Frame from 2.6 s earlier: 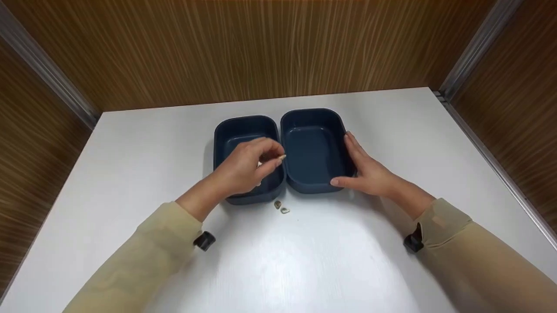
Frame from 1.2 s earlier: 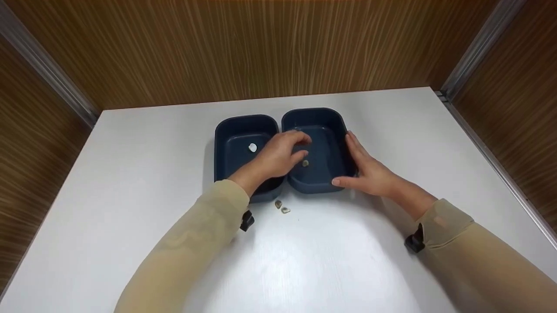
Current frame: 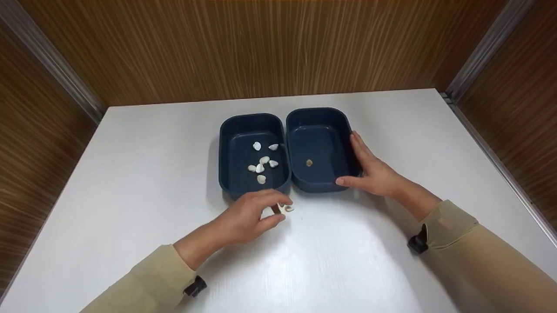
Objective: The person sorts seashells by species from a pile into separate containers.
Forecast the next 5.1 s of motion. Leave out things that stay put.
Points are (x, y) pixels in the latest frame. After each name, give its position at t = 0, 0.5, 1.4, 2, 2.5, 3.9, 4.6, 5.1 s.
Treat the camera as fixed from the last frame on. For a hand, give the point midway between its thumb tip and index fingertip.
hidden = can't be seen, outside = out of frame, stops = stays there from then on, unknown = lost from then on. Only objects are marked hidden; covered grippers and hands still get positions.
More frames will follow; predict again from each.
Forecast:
small brown seashell: hidden hidden hidden hidden (275, 214) (269, 223) (270, 222) (274, 220)
left hand: (293, 209) (288, 213) (288, 211) (283, 212) (282, 213) (273, 223) (276, 223) (282, 219)

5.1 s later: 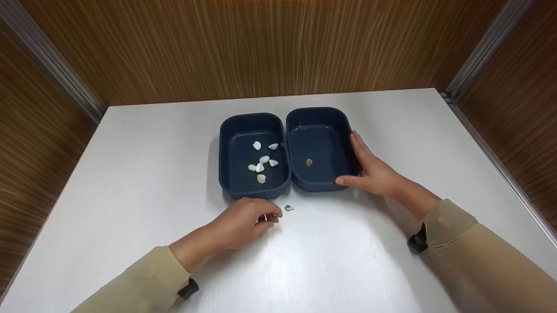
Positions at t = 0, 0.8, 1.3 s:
small brown seashell: (274, 219) (296, 167) hidden
left hand: (282, 218) (303, 169) unknown

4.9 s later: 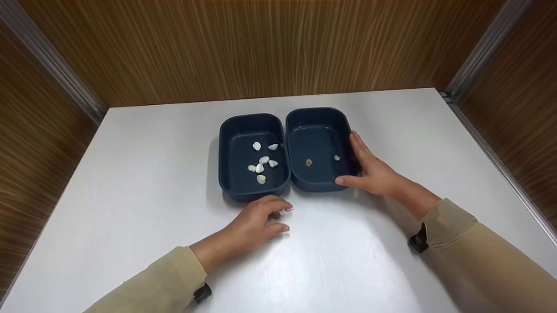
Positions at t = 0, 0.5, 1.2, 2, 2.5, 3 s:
small tan and white seashell: (289, 209) (289, 209) (291, 213) (291, 218) (293, 221) hidden

